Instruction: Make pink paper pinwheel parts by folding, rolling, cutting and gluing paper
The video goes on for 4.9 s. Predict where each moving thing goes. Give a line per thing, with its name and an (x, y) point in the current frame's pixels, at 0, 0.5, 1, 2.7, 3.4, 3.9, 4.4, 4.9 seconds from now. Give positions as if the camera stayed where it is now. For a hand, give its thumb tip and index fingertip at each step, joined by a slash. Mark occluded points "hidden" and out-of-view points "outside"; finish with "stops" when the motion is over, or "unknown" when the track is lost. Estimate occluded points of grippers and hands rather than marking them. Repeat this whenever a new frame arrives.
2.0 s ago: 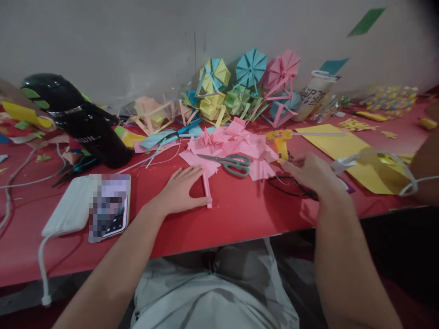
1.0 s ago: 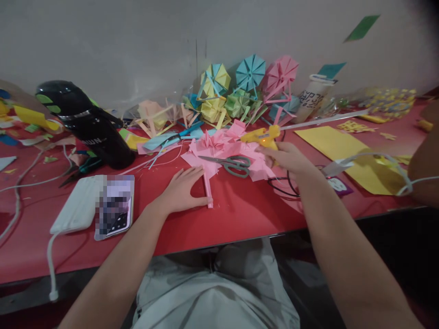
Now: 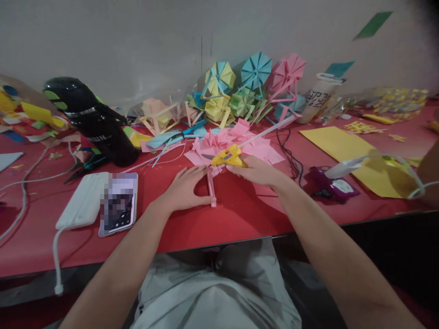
yellow hot glue gun: (229, 157) (232, 162) (235, 172) hidden (281, 138) stops
grey-handled scissors: (214, 159) (214, 159) (214, 159) (214, 159) (214, 159) (230, 160) stops
right hand: (226, 167)/(227, 170) (229, 173)/(226, 173) (232, 184)/(239, 189) unknown

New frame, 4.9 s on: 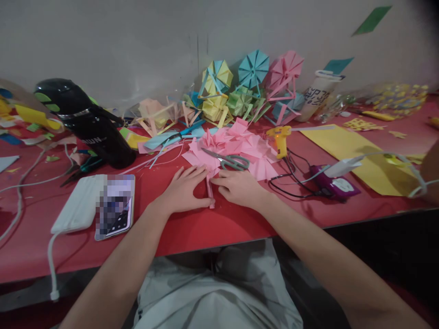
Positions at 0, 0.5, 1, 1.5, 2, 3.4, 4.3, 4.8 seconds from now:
right hand: (220, 185)/(213, 184) (221, 184)/(212, 184) (221, 187)/(208, 182) (219, 190)/(208, 186) (224, 183)/(213, 180) (223, 153)/(230, 161) (207, 175)/(217, 174) (207, 178)/(219, 177)

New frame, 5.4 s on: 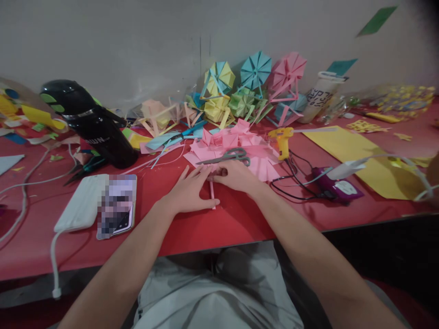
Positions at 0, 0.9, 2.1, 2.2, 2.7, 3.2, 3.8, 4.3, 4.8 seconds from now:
rolled pink paper stick: (212, 190) (212, 189) (212, 189) (212, 189) (212, 190) (211, 189) (211, 190) (200, 185) (190, 179)
right hand: (208, 177)/(219, 179) (212, 174)/(219, 178) (212, 174)/(218, 178) (212, 174)/(219, 178) (212, 174)/(219, 178) (214, 174)/(218, 177) (220, 167)/(221, 171) stops

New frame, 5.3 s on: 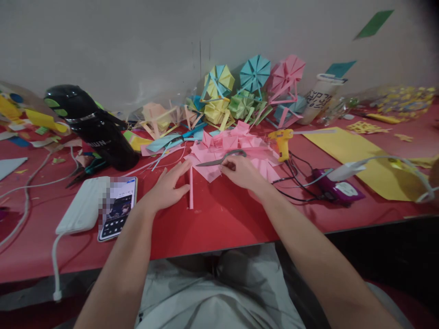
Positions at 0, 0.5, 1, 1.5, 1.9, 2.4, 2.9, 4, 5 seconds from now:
rolled pink paper stick: (191, 186) (194, 188) (192, 188) (191, 188) (187, 186) (180, 180) (183, 179) (172, 175) (165, 173)
left hand: (188, 186)/(193, 162) (189, 178)/(187, 176) (193, 181)/(189, 185) (189, 181)/(189, 185) (184, 177)/(184, 181) (180, 169)/(177, 177) (182, 179)/(182, 181) (172, 176)/(174, 171) (189, 176)/(193, 177)
right hand: (221, 167)/(223, 171) (221, 167)/(222, 172) (221, 168)/(222, 172) (221, 168)/(222, 172) (221, 168)/(222, 172) (221, 168)/(222, 172) (221, 168)/(223, 172) (221, 168)/(222, 172) (230, 167)/(228, 160)

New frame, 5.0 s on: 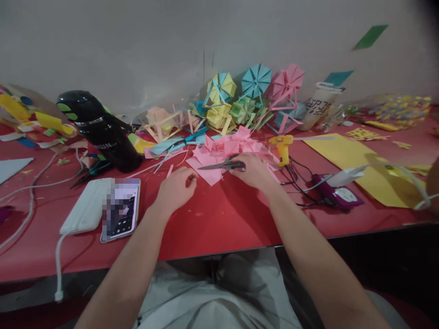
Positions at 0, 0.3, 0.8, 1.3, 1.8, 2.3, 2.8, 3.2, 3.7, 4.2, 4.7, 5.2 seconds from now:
pink paper rectangle: (204, 164) (204, 164) (205, 162) (207, 162) (190, 133) (210, 153) (209, 165) (210, 165) (210, 170) (213, 179) (211, 175) (211, 175)
left hand: (191, 179)/(195, 180) (195, 166)/(201, 166) (198, 161)/(200, 152) (203, 161)/(205, 161) (187, 141)/(181, 135) (203, 158)/(194, 153) (198, 160)/(196, 156) (200, 162)/(197, 156) (201, 165)/(201, 161) (209, 167)/(205, 166) (207, 171)/(206, 167) (205, 169)/(205, 165)
right hand: (231, 171)/(229, 164) (230, 171)/(233, 164) (235, 172)/(237, 165) (235, 172)/(237, 166) (232, 165)/(241, 163) (222, 161)/(223, 161) (226, 163)/(225, 160) (227, 161)/(223, 155) (227, 163)/(223, 160) (224, 166)/(220, 160) (223, 164)/(220, 159) (224, 167)/(219, 162)

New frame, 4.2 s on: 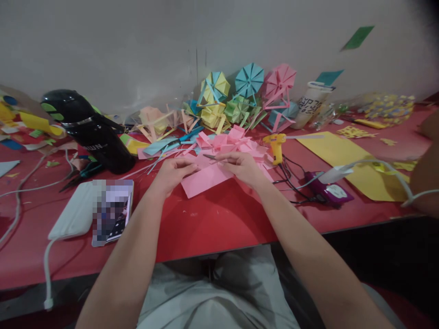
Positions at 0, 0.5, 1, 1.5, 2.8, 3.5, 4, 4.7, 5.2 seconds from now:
pink paper rectangle: (206, 179) (205, 175) (205, 175) (204, 177) (207, 181) (206, 182) (206, 186) (202, 188) (198, 187)
left hand: (202, 167)/(199, 166) (201, 171)/(200, 167) (199, 169)/(199, 165) (205, 169)/(200, 168) (210, 174)/(206, 173) (207, 174)/(204, 177) (208, 178)/(207, 181) (206, 180)/(204, 183) (203, 180)/(201, 183)
right hand: (218, 165)/(214, 160) (217, 164)/(214, 158) (218, 167)/(214, 162) (218, 169)/(213, 164) (212, 172)/(211, 171) (211, 172)/(211, 175) (211, 175)/(214, 181) (214, 175)/(215, 179) (219, 163)/(220, 171)

